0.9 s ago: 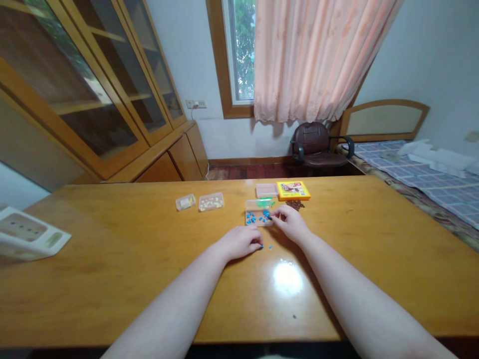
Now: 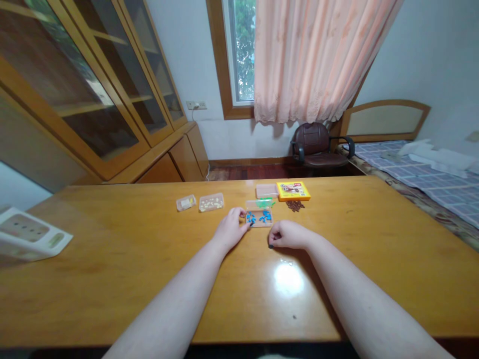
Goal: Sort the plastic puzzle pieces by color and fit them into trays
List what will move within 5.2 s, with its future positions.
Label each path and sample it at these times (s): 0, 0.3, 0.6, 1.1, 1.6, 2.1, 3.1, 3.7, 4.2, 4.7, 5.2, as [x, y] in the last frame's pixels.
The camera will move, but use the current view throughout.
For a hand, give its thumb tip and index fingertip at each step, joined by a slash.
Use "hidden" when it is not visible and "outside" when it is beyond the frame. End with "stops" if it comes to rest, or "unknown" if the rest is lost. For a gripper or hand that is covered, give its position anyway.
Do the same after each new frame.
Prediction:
clear plastic case for blue pieces: [259, 215] [258, 216] [258, 215] [258, 216] [258, 221] [253, 212] [237, 204] [231, 200] stops
clear plastic case for green pieces: [266, 190] [266, 190] [266, 190] [266, 190] [266, 190] [266, 190] [266, 190] [265, 191] [265, 193] [260, 210] [262, 210]
pile of green puzzle pieces: [266, 203] [266, 203] [266, 203] [266, 203] [266, 203] [266, 203] [266, 203] [262, 202] [262, 205] [261, 223] [262, 224]
small blue puzzle piece: [270, 245] [268, 220] hidden hidden hidden hidden hidden hidden hidden hidden hidden
left hand: [248, 224]/[246, 215] [250, 225]/[243, 205] [250, 226]/[243, 203] [251, 224]/[247, 201] [255, 234]/[262, 225] [253, 234]/[255, 215] [245, 223]/[240, 206] [242, 217]/[234, 202] [242, 217]/[234, 202] [246, 219]/[237, 202] [261, 239]/[257, 214]
right hand: [275, 245]/[272, 247] [269, 222]/[269, 224] [276, 214]/[274, 214] [270, 219]/[270, 200] [265, 225]/[262, 223] [264, 230]/[257, 221] [267, 222]/[264, 211] [264, 208]/[270, 194] [263, 209]/[268, 194] [266, 226]/[266, 210] [269, 220]/[273, 203]

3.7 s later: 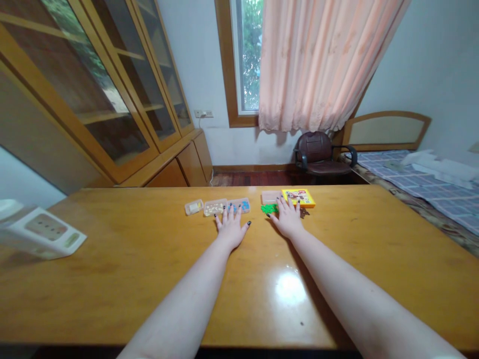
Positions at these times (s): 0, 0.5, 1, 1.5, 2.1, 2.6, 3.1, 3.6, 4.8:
clear plastic case for green pieces: [271, 197] [271, 200] [267, 216] [268, 216] [268, 217] [268, 217] [268, 215] stops
pile of green puzzle pieces: [269, 208] [269, 211] [267, 229] [268, 230] [268, 231] [268, 231] [268, 231] [263, 232] hidden
left hand: [248, 223]/[240, 208] [249, 223]/[240, 208] [252, 225]/[244, 207] [267, 245]/[263, 220] [263, 238]/[260, 218] [259, 234]/[262, 225] [259, 237]/[261, 218] [259, 237]/[261, 219] [249, 228]/[259, 220]
right hand: [269, 215]/[276, 200] [269, 215]/[273, 201] [272, 232]/[272, 216] [275, 227]/[279, 210] [278, 225]/[278, 218] [287, 227]/[282, 226] [284, 230]/[277, 231] [273, 241]/[264, 230] [259, 254]/[254, 239]

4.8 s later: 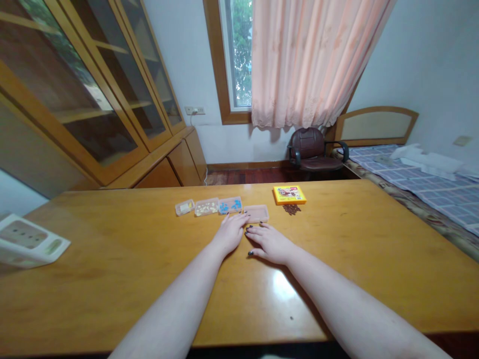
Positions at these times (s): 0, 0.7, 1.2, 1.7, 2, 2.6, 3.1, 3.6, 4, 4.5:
clear plastic case for green pieces: [255, 213] [255, 215] [257, 216] [257, 217] [258, 217] [259, 213] [256, 219] [257, 228] stops
left hand: [241, 227]/[251, 218] [246, 230]/[251, 216] [245, 230]/[252, 217] [246, 230]/[253, 219] [249, 231]/[250, 214] [251, 224]/[245, 203] [253, 226]/[244, 206] [258, 237]/[253, 218] stops
right hand: [250, 252]/[245, 237] [269, 220]/[270, 232] [264, 227]/[266, 240] [266, 224]/[266, 230] [264, 226]/[267, 208] [264, 223]/[268, 204] [261, 232]/[263, 211] [258, 240]/[255, 222] stops

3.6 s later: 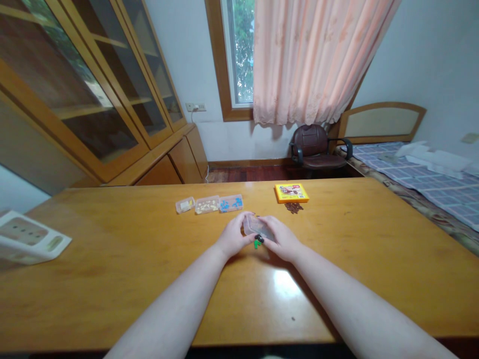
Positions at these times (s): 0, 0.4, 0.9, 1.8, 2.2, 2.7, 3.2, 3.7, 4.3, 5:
clear plastic case for green pieces: [258, 226] [259, 227] [257, 227] [261, 226] [265, 219] [269, 219] [268, 218] [255, 209] stops
left hand: [259, 236]/[254, 216] [259, 237]/[255, 215] [257, 236]/[254, 215] [259, 238]/[255, 210] [253, 226]/[251, 205] [251, 225]/[258, 223] [249, 226]/[252, 224] [244, 220]/[247, 215] [247, 226]/[251, 220] [250, 226]/[252, 226]
right hand: [260, 239]/[256, 221] [261, 239]/[257, 222] [261, 238]/[255, 224] [274, 220]/[267, 225] [285, 206]/[278, 216] [286, 202]/[278, 215] [289, 203]/[279, 207] [271, 214]/[269, 214] [272, 226]/[274, 229] [272, 231]/[271, 233]

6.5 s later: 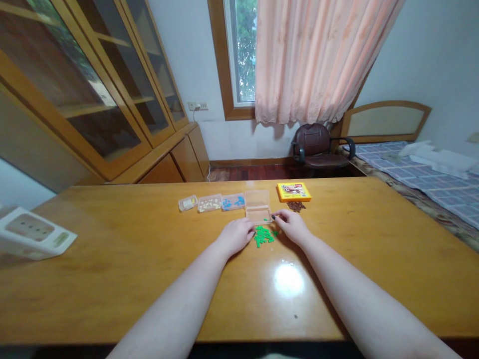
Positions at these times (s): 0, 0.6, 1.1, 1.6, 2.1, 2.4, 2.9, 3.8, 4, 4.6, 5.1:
small green puzzle piece: hidden hidden hidden hidden [255, 232] [255, 229] [250, 219] [251, 220] [251, 220] hidden hidden
left hand: [253, 231]/[254, 233] [255, 229]/[256, 229] [254, 232]/[255, 233] [253, 233]/[252, 233] [254, 234]/[253, 234] [254, 231]/[253, 232] [247, 217]/[248, 217] [254, 238]/[253, 238] [254, 238]/[252, 238] [255, 230]/[255, 229] [255, 237]/[255, 238]
right hand: [275, 218]/[272, 218] [274, 233]/[273, 235] [272, 219]/[270, 220] [276, 224]/[278, 229] [274, 232]/[275, 234] [275, 226]/[276, 230] [277, 233]/[273, 233] [277, 228]/[276, 230] [277, 232]/[275, 233] [274, 223]/[274, 225] [281, 217]/[278, 217]

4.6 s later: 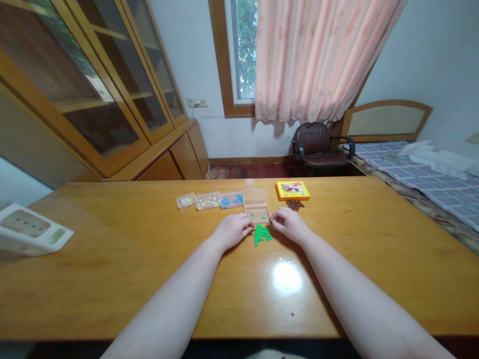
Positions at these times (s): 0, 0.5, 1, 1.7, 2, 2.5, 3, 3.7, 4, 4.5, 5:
small green puzzle piece: hidden hidden hidden hidden [275, 230] [275, 230] [275, 230] [274, 230] [275, 228] [268, 216] [264, 213]
left hand: [253, 228]/[254, 227] [253, 235]/[253, 236] [252, 226]/[251, 227] [252, 226]/[255, 225] [253, 229]/[254, 229] [253, 231]/[254, 232] [260, 237]/[262, 238] [258, 229]/[259, 230] [253, 224]/[255, 221] [252, 232]/[257, 232] [253, 230]/[254, 231]
right hand: [272, 221]/[272, 223] [279, 215]/[276, 215] [277, 226]/[275, 228] [277, 211]/[271, 207] [282, 223]/[282, 224] [286, 233]/[283, 234] [274, 214]/[271, 214] [278, 229]/[274, 230] [277, 228]/[276, 230] [272, 220]/[267, 217] [270, 233]/[263, 233]

